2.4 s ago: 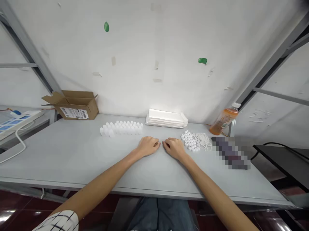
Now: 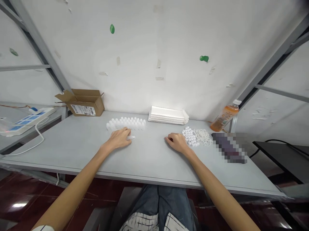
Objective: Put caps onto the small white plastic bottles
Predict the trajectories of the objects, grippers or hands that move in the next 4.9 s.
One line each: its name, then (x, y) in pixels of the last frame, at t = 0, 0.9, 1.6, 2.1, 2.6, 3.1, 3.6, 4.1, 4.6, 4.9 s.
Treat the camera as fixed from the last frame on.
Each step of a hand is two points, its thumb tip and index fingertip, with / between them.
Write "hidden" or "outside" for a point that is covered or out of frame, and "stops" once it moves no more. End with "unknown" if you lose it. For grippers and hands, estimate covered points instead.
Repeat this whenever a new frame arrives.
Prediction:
small white plastic bottle: (130, 137) (156, 137) (158, 138) (157, 132) (156, 132) (158, 134) (158, 135) stops
thin white cord loop: hidden (200, 133) (202, 127) (167, 125) (161, 131) (161, 134) stops
left hand: (129, 139)/(129, 137) (155, 138)/(157, 137) (158, 139)/(160, 137) (158, 133)/(161, 131) (158, 132)/(161, 130) (159, 134)/(162, 131) (160, 135)/(163, 131) (158, 141)/(164, 133) (159, 137)/(160, 137) (159, 138)/(159, 138)
right hand: (167, 137)/(171, 143) (201, 133)/(200, 133) (203, 127)/(202, 126) (169, 127)/(167, 127) (165, 132)/(161, 132) (162, 135)/(160, 133) (160, 136)/(159, 135) stops

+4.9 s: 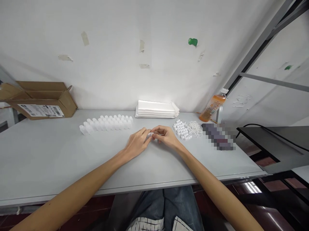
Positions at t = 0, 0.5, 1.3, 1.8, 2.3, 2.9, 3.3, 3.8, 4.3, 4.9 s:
left hand: (150, 136)/(150, 136) (149, 136)/(149, 137) (150, 134)/(150, 133) (151, 136)/(151, 137) (150, 136)/(151, 137) (151, 133)/(154, 131) (150, 134)/(155, 131) (147, 134)/(155, 131) (145, 134)/(154, 133) (152, 136)/(152, 133)

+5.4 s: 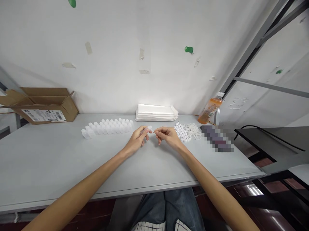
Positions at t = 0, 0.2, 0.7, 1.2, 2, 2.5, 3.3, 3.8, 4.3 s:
small white plastic bottle: (147, 130) (147, 130) (148, 131) (149, 136) (154, 136) (152, 136) (151, 138) stops
white bottle cap: hidden hidden hidden (180, 130) (159, 133) (156, 136) stops
left hand: (150, 128)/(151, 131) (151, 128)/(152, 130) (153, 130)/(150, 133) (153, 135)/(151, 139) (154, 135)/(154, 139) (155, 136)/(154, 140) (154, 138)/(154, 140) (153, 139)/(154, 140) (153, 140)/(154, 136)
right hand: (155, 132)/(154, 134) (152, 136)/(152, 138) (153, 137)/(158, 143) (180, 129)/(183, 132) (161, 129)/(161, 133) (158, 134)/(155, 135) (156, 136)/(157, 141) (155, 136)/(155, 139) (155, 135)/(157, 142)

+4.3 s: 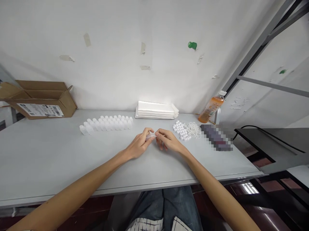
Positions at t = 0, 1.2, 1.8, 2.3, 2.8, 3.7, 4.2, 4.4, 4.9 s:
small white plastic bottle: (150, 136) (154, 135) (153, 135) (153, 132) (147, 129) (150, 135) stops
white bottle cap: (154, 135) (158, 131) (157, 133) (157, 129) (150, 127) (153, 134) stops
left hand: (153, 137)/(154, 134) (156, 139)/(157, 129) (156, 137)/(160, 133) (155, 133)/(156, 130) (152, 131)/(150, 129) (155, 135)/(156, 139) stops
right hand: (155, 133)/(157, 140) (157, 131)/(163, 141) (156, 132)/(159, 139) (161, 126)/(159, 138) (159, 131)/(155, 129) (160, 132)/(158, 132) (159, 132)/(157, 133) (160, 132)/(157, 134) (157, 135)/(156, 136)

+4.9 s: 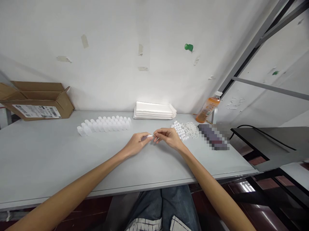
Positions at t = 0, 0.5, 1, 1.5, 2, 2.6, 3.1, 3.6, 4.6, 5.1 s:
small white plastic bottle: (148, 137) (149, 137) (154, 133) (157, 129) (164, 120) stops
small white plastic bottle: hidden hidden (128, 124) (128, 124) (128, 124) (127, 124) (127, 123) (137, 128) (146, 132) (146, 135)
white bottle cap: (151, 136) (152, 137) (156, 132) (161, 126) (166, 117) stops
left hand: (153, 136)/(153, 141) (154, 137)/(155, 141) (153, 135)/(156, 133) (154, 141)/(155, 125) (153, 140)/(155, 127) (139, 123)/(141, 124) (127, 124)/(129, 122) (138, 126)/(138, 125) (148, 135)/(150, 133) (149, 136)/(150, 134)
right hand: (155, 135)/(154, 136) (155, 136)/(153, 136) (158, 131)/(156, 130) (164, 124)/(163, 124) (169, 116)/(166, 116) (168, 117)/(165, 115) (169, 116)/(167, 113) (176, 114)/(174, 114) (174, 122)/(173, 125) (171, 121)/(172, 125)

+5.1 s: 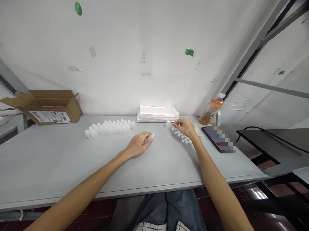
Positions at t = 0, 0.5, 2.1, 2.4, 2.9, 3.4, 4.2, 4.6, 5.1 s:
thin white cord loop: hidden hidden (193, 124) (179, 124) (161, 136) (160, 139) (157, 138) stops
left hand: (152, 139)/(153, 137) (152, 140)/(153, 138) (153, 142)/(155, 139) (153, 142)/(155, 139) (154, 141)/(156, 137) (154, 141)/(156, 139) (155, 141)/(154, 144) stops
right hand: (174, 124)/(175, 127) (194, 120)/(193, 121) (192, 117)/(192, 122) (178, 119)/(178, 122) (159, 133)/(160, 133) (157, 134)/(155, 136) (157, 136)/(152, 136) (157, 137)/(153, 137) (155, 139)/(154, 139)

